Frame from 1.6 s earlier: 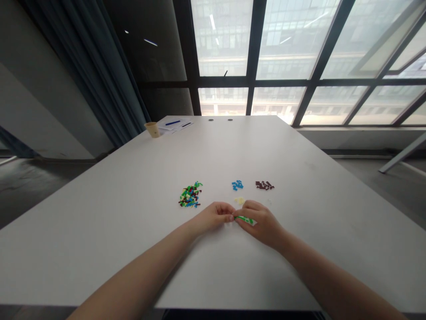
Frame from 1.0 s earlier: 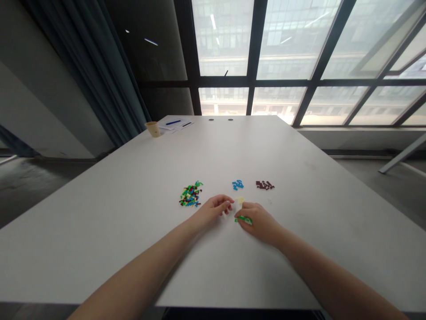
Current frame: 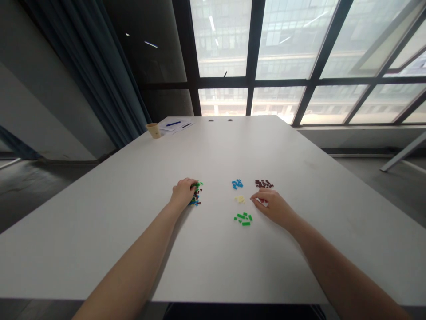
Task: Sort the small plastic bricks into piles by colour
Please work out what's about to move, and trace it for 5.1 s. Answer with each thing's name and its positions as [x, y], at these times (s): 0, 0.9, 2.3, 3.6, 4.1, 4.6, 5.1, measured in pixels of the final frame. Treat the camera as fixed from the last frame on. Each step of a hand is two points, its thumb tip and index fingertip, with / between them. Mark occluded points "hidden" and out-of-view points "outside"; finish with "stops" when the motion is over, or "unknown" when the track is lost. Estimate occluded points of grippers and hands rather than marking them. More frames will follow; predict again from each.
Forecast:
left hand: [195, 187]/[198, 184] [195, 185]/[198, 184] [239, 211]/[235, 207] [216, 189]/[216, 189] [195, 188]/[198, 187] [182, 182]/[182, 179] [177, 180]/[177, 178]
right hand: [255, 200]/[251, 203] [254, 201]/[251, 204] [244, 210]/[242, 207] [263, 189]/[269, 199] [273, 182]/[285, 193] stops

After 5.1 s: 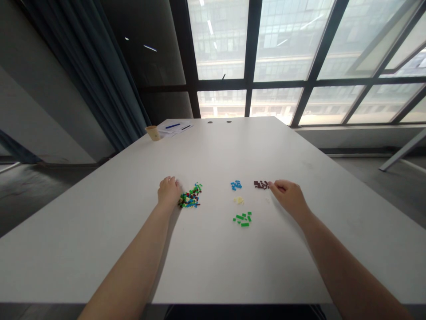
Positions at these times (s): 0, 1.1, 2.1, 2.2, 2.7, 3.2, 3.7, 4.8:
left hand: [177, 182]/[176, 180] [184, 188]/[188, 188] [234, 212]/[228, 209] [235, 213]/[229, 211] [222, 195]/[221, 192] [179, 185]/[182, 183] [197, 190]/[196, 193] [187, 190]/[194, 189]
right hand: [270, 183]/[283, 194] [268, 184]/[279, 196] [247, 204]/[246, 206] [242, 211]/[239, 209] [251, 196]/[249, 198] [250, 195]/[251, 198] [261, 188]/[260, 192] [278, 175]/[273, 185]

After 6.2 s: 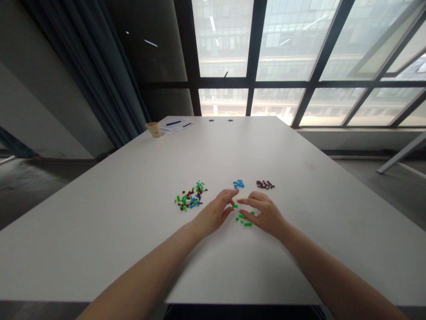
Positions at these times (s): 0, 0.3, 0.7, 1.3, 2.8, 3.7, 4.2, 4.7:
left hand: [232, 209]/[239, 193] [236, 212]/[243, 195] [229, 203]/[232, 186] [202, 192]/[203, 192] [235, 204]/[238, 196] [238, 207]/[241, 200] [199, 191]/[201, 190] [194, 190]/[198, 191]
right hand: [242, 212]/[238, 204] [241, 211]/[239, 209] [238, 214]/[236, 213] [268, 186]/[269, 193] [249, 204]/[248, 206] [244, 206]/[243, 207] [276, 184]/[276, 186] [278, 183]/[276, 183]

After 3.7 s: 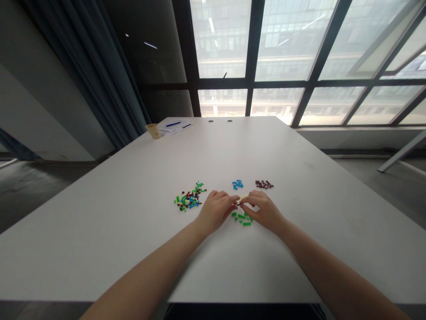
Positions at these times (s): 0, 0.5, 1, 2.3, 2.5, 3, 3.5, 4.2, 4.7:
small green brick: hidden hidden hidden [233, 203] [235, 206] [233, 213] [231, 221] stops
left hand: [237, 207]/[240, 200] [198, 191]/[201, 190] [194, 190]/[197, 191] [231, 205]/[232, 200] [234, 207]/[235, 204] [236, 207]/[234, 204] [229, 213]/[230, 212] [212, 195]/[216, 195] [199, 192]/[202, 193]
right hand: [243, 205]/[242, 206] [275, 184]/[275, 185] [276, 183]/[275, 183] [246, 206]/[242, 203] [243, 210]/[238, 205] [242, 208]/[239, 209] [244, 208]/[242, 209] [253, 200]/[249, 202] [256, 199]/[252, 200]

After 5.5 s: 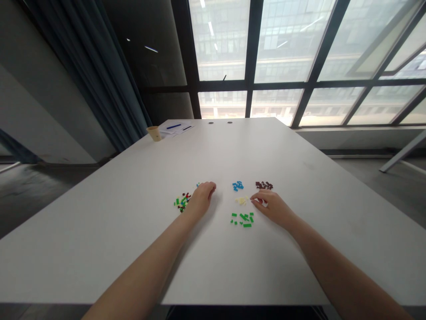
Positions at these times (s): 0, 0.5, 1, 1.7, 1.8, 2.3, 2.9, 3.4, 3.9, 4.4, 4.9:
flat green brick: hidden [238, 208] [239, 211] [239, 231] stops
brown brick: hidden hidden hidden hidden hidden hidden [229, 201] [237, 209] [238, 211] hidden hidden
left hand: [213, 191]/[217, 192] [236, 214]/[236, 206] [238, 216]/[238, 206] [206, 189]/[210, 187] [199, 189]/[203, 190] [205, 193]/[205, 194] [229, 200]/[231, 200] [235, 209]/[237, 209] [236, 211]/[236, 206] [232, 207]/[233, 201] [199, 184]/[203, 182]
right hand: [254, 201]/[250, 203] [249, 204]/[247, 207] [244, 212]/[242, 214] [249, 213]/[249, 218] [254, 207]/[254, 213] [252, 207]/[253, 212] [251, 209]/[251, 213] [248, 209]/[246, 212] [241, 214]/[237, 212] [276, 187]/[275, 186] [281, 181]/[279, 180]

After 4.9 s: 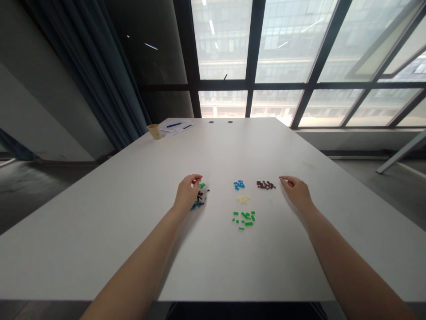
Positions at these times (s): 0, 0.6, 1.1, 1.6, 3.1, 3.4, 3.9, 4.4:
small brown brick: [208, 190] hidden hidden [236, 201] [253, 192] hidden hidden hidden
left hand: [201, 182]/[204, 180] [209, 190]/[208, 192] [224, 196]/[229, 196] [233, 200]/[234, 192] [237, 204]/[236, 196] [237, 203]/[237, 196] [199, 179]/[202, 178] [204, 187]/[206, 186]
right hand: [282, 180]/[280, 179] [275, 183]/[272, 183] [267, 187]/[264, 187] [261, 193]/[255, 193] [256, 192]/[253, 195] [263, 187]/[262, 190] [274, 182]/[275, 189] [271, 184]/[276, 192]

